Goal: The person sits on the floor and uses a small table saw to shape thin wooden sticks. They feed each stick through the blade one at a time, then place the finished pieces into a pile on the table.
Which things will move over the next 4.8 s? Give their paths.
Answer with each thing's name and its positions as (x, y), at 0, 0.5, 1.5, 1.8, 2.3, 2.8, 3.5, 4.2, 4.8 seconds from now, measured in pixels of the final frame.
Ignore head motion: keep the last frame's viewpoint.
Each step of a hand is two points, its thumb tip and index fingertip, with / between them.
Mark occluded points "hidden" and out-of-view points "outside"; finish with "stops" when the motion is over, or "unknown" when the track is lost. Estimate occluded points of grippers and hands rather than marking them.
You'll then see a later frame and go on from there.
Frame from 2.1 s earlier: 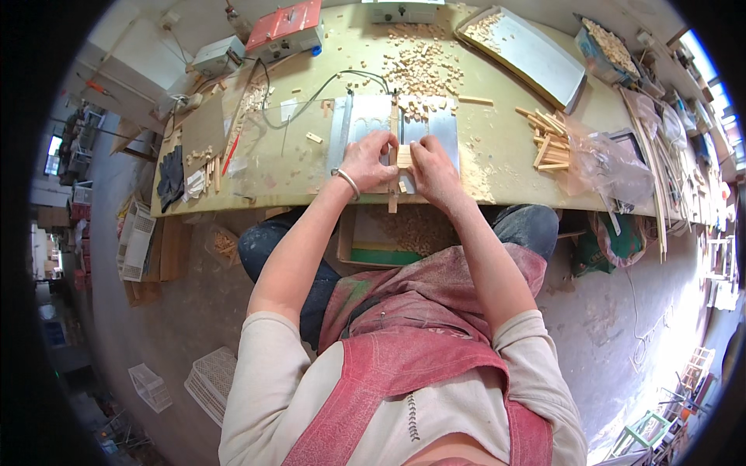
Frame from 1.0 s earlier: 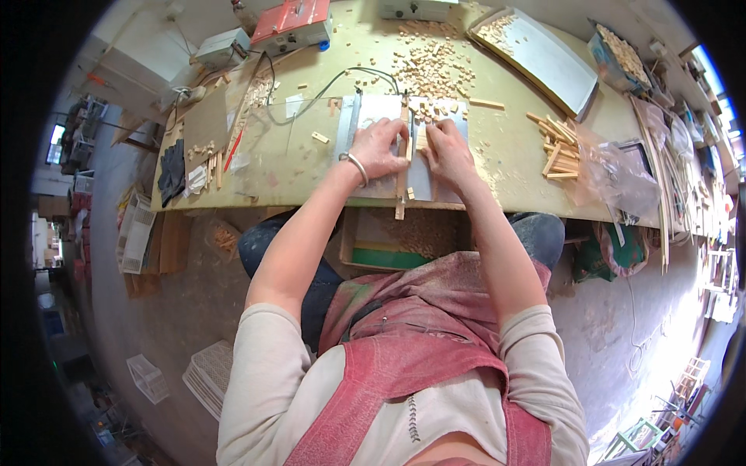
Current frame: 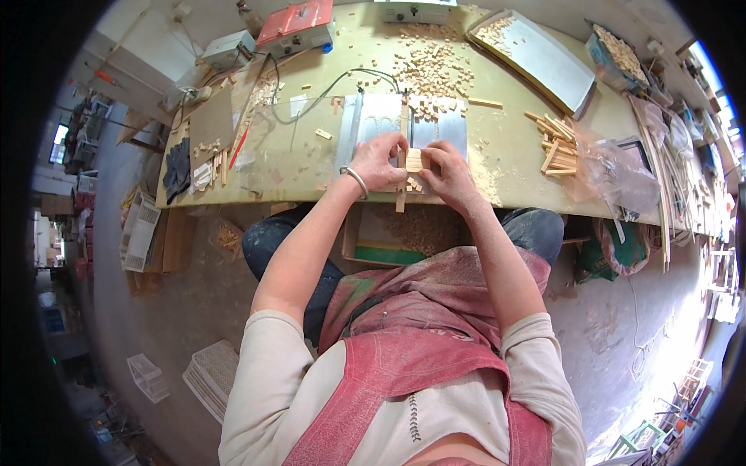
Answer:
bundle of short wooden sticks: (414, 160) (414, 144) (433, 162) (428, 177) (443, 166) (449, 168) (458, 171) (449, 171) (414, 170)
left hand: (403, 173)/(401, 151) (404, 155)/(401, 135) (404, 174)/(414, 168) (402, 194)/(414, 196) (322, 226)/(320, 210) (311, 167)/(308, 164) (211, 169)/(212, 173) (210, 179)/(204, 173) (376, 183)/(376, 165)
right hand: (422, 173)/(423, 155) (422, 155)/(423, 140) (436, 174)/(440, 160) (433, 189)/(436, 174) (444, 178)/(450, 163) (454, 182)/(455, 165) (464, 185)/(463, 167) (452, 186)/(455, 167) (425, 184)/(423, 169)

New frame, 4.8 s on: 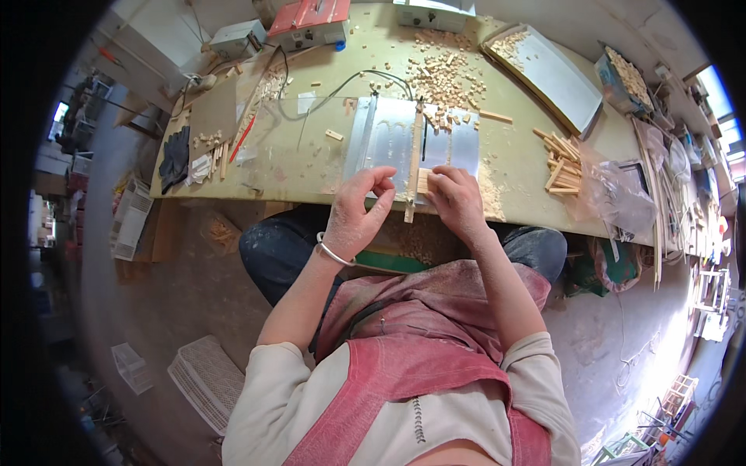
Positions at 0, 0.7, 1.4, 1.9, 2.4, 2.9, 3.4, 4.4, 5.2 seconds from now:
bundle of short wooden sticks: (424, 181) (432, 182) (439, 182) (445, 187) (445, 186) (440, 183) stops
brown cardboard sheet: (213, 114) (213, 114) (213, 114) (213, 114) (219, 117) (243, 133) (316, 145) stops
cluster of small wooden cubes: (209, 139) (209, 139) (209, 139) (209, 139) (213, 137) (228, 169) (295, 179) stops
left hand: (389, 193)/(390, 174) (385, 223)/(366, 201) (361, 224)/(361, 211) (215, 155)/(218, 153) (221, 150)/(222, 148) (238, 189)/(240, 188) (283, 217)/(291, 217) (269, 154)/(267, 153) (274, 160)/(276, 149)
right hand: (434, 195)/(434, 180) (435, 193)/(435, 176) (448, 194)/(443, 177) (456, 199)/(448, 181) (456, 200)/(447, 181) (448, 196)/(443, 177) stops

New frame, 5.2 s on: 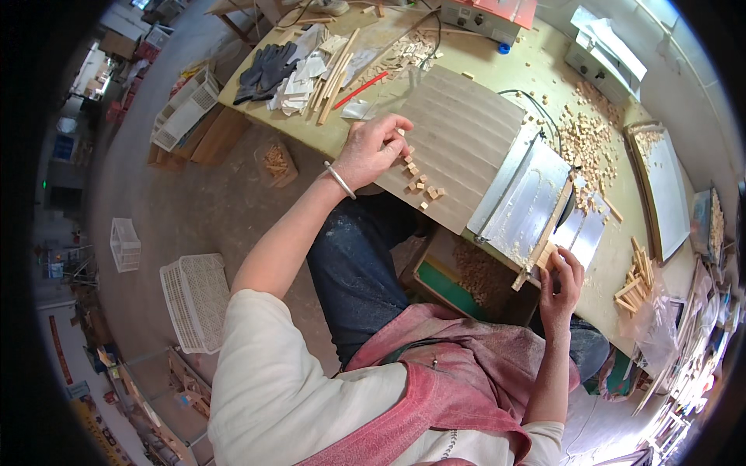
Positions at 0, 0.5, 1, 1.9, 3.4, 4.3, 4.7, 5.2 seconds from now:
left hand: (400, 141)/(407, 129) (391, 143)/(397, 135) (397, 132)/(401, 122) (391, 137)/(398, 132) (404, 168)/(410, 157) (408, 188)/(404, 178) (397, 173)/(394, 160) (407, 167)/(408, 159)

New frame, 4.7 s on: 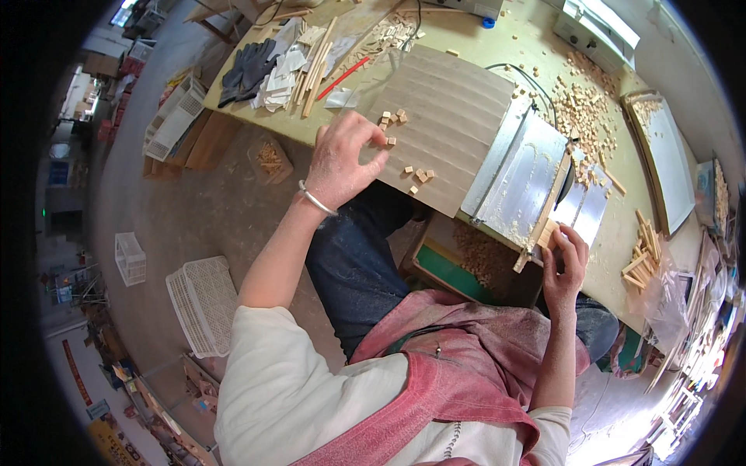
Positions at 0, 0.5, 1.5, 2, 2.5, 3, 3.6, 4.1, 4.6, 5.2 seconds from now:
cluster of small wooden cubes: (403, 148) (404, 148) (414, 163) (411, 144) (403, 136) stops
left hand: (383, 159)/(379, 146) (393, 152)/(394, 143) (427, 159)/(421, 150) (417, 162)/(409, 155) (412, 183)/(407, 174) (389, 149)/(375, 118) (428, 145)/(415, 115) (430, 145)/(416, 115) (433, 146)/(415, 115) (396, 127)/(384, 104)

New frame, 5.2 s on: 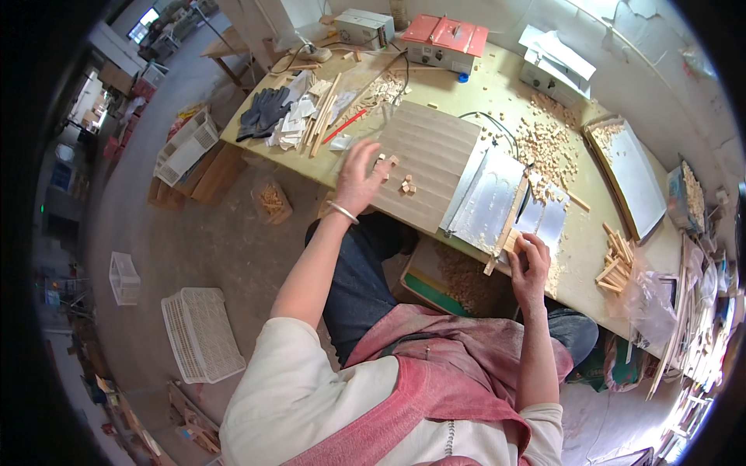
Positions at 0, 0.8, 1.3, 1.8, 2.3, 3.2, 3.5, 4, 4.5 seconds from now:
left hand: (387, 164)/(378, 147) (342, 178)/(349, 184) (347, 180)/(354, 189) (350, 182)/(356, 190) (351, 182)/(357, 190) (349, 183)/(357, 189) (349, 182)/(356, 190) (359, 189)/(360, 194) (351, 194)/(350, 192)

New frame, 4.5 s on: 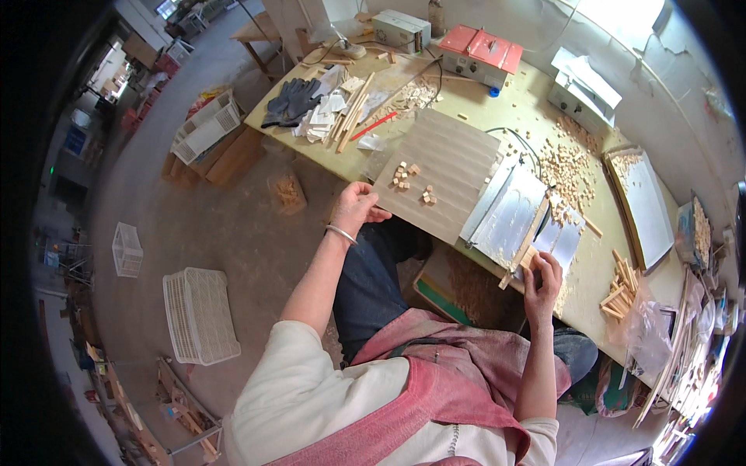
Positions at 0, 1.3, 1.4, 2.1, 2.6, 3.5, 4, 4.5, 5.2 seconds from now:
bundle of short wooden sticks: (529, 257) (534, 261) (533, 262) (533, 265) (526, 255) (523, 249) (524, 247) (525, 246) (529, 239)
brown cardboard sheet: (439, 174) (355, 119) stops
cluster of small wooden cubes: (413, 183) (343, 131) stops
left hand: (376, 194)/(375, 191) (322, 152)/(322, 153) (320, 153)/(320, 154) (337, 145)/(339, 136) (409, 171)/(415, 161) (456, 245)/(451, 225) (471, 267)/(469, 266) (513, 251)/(521, 233) (517, 244)/(524, 224)
right hand: (527, 271)/(536, 258) (533, 275)/(540, 260) (533, 275)/(540, 260) (531, 276)/(539, 261) (524, 267)/(533, 256) (520, 262)/(529, 253) (522, 259)/(530, 249) (524, 259)/(531, 247) (532, 252)/(535, 239)

